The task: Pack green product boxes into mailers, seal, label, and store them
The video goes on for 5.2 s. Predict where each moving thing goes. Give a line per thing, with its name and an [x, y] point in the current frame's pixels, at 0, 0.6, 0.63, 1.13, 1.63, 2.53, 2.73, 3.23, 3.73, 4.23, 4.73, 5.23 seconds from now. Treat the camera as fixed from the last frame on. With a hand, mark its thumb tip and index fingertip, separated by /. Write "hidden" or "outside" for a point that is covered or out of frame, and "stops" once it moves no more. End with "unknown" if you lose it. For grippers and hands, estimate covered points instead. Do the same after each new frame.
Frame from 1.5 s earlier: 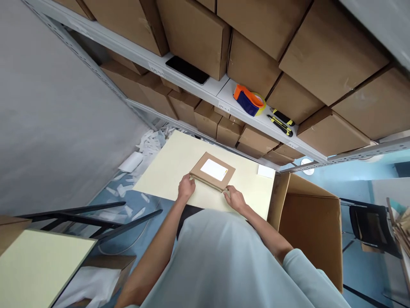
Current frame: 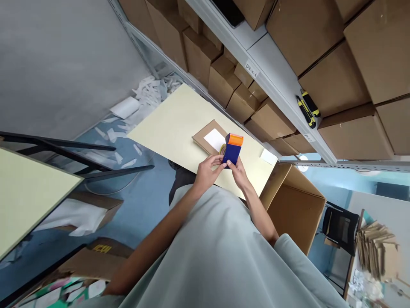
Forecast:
brown cardboard mailer with white label: [212, 139] [212, 139] [212, 139] [212, 139] [212, 139] [212, 139] [212, 139] [220, 133] [219, 131] [222, 135] [207, 137] [204, 139]
orange and blue tape dispenser: [232, 149] [227, 161] [227, 161] [228, 168] [240, 177] [238, 173] [238, 174] [222, 170] [223, 171] [247, 165] [218, 168] [217, 173]
left hand: [227, 162]/[225, 158] [217, 157]/[217, 145] [217, 156]/[218, 145] [216, 163]/[217, 165] [207, 166]/[207, 167] [212, 154]/[209, 152] [206, 152]/[212, 151] [222, 143]/[210, 129] [235, 145]/[225, 126] [232, 153]/[230, 132] [224, 152]/[224, 134] [231, 141]/[221, 124]
right hand: [228, 160]/[226, 153] [223, 170]/[224, 159] [223, 171]/[224, 159] [225, 180]/[228, 177] [235, 183]/[240, 180] [232, 180]/[237, 175] [232, 180]/[237, 176] [216, 176]/[220, 174] [218, 176]/[221, 175] [246, 172]/[249, 170] [222, 174]/[220, 172] [221, 178]/[217, 177]

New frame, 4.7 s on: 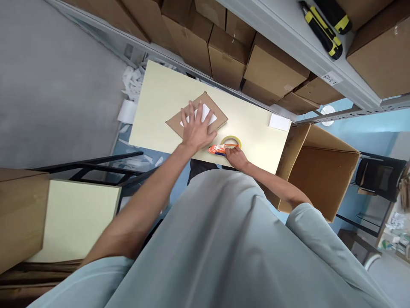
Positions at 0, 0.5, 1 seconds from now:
orange and blue tape dispenser: [225, 147] [226, 153] [256, 139]
left hand: [222, 131]/[215, 109] [227, 115]/[207, 97] [229, 131]/[221, 108]
right hand: [229, 153]/[228, 152] [229, 158]/[226, 158] [257, 148]/[259, 144]

